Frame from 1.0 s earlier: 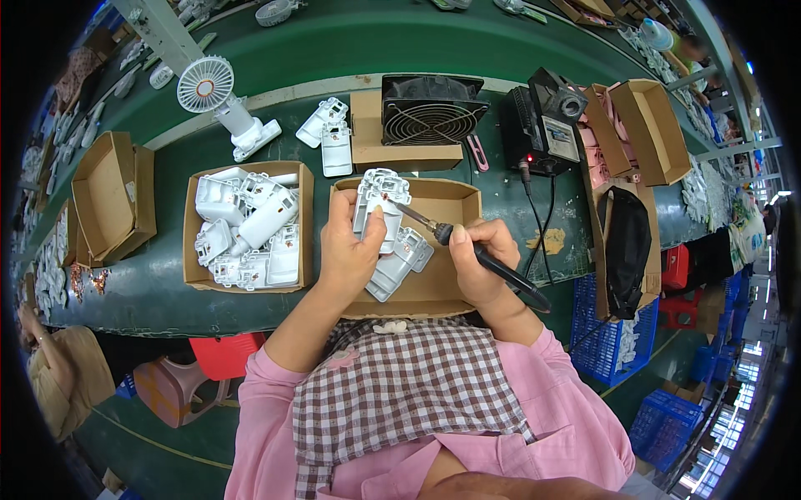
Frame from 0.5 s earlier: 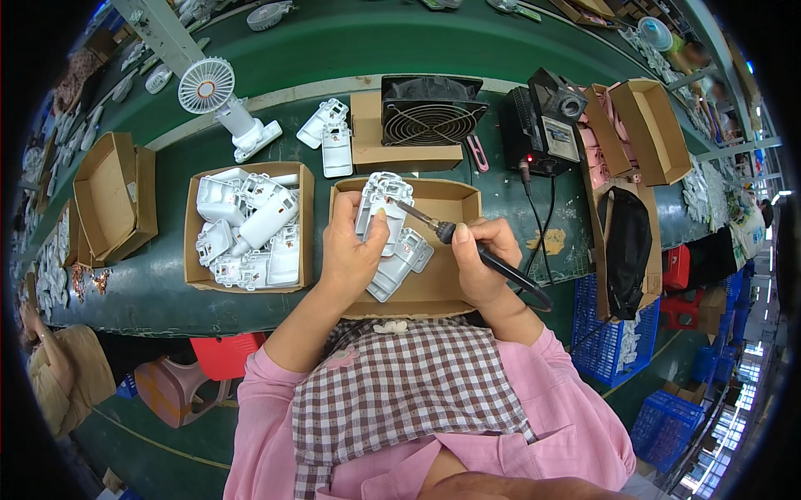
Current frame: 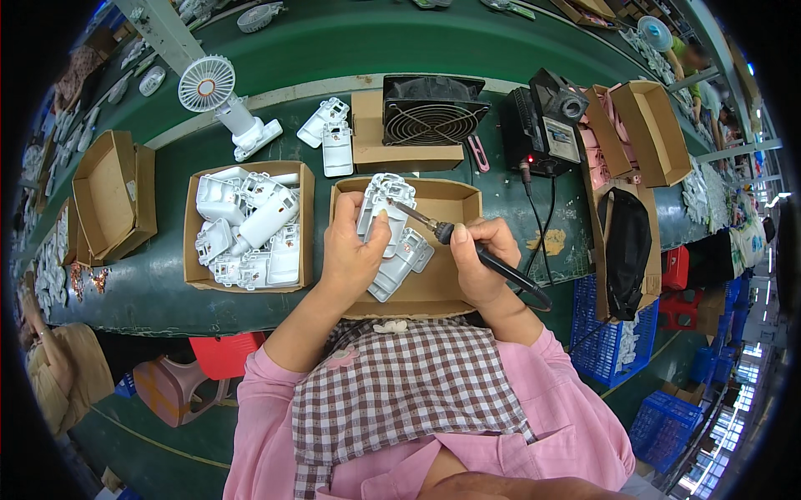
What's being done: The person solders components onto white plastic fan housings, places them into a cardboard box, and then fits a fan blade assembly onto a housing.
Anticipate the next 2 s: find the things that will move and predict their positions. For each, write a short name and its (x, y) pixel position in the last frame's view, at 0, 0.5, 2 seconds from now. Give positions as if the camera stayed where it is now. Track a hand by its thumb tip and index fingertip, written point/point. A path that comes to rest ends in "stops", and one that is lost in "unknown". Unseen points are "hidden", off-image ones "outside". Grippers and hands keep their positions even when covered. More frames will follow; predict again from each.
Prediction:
black-handled soldering iron: (462, 242) (479, 245) (463, 243)
white plastic fan housing: (397, 217) (410, 223) (435, 231)
left hand: (384, 215)/(371, 203) (392, 216)/(375, 200) (383, 214)/(390, 211)
right hand: (452, 231)/(466, 237) (473, 236)/(484, 239) (458, 231)/(469, 239)

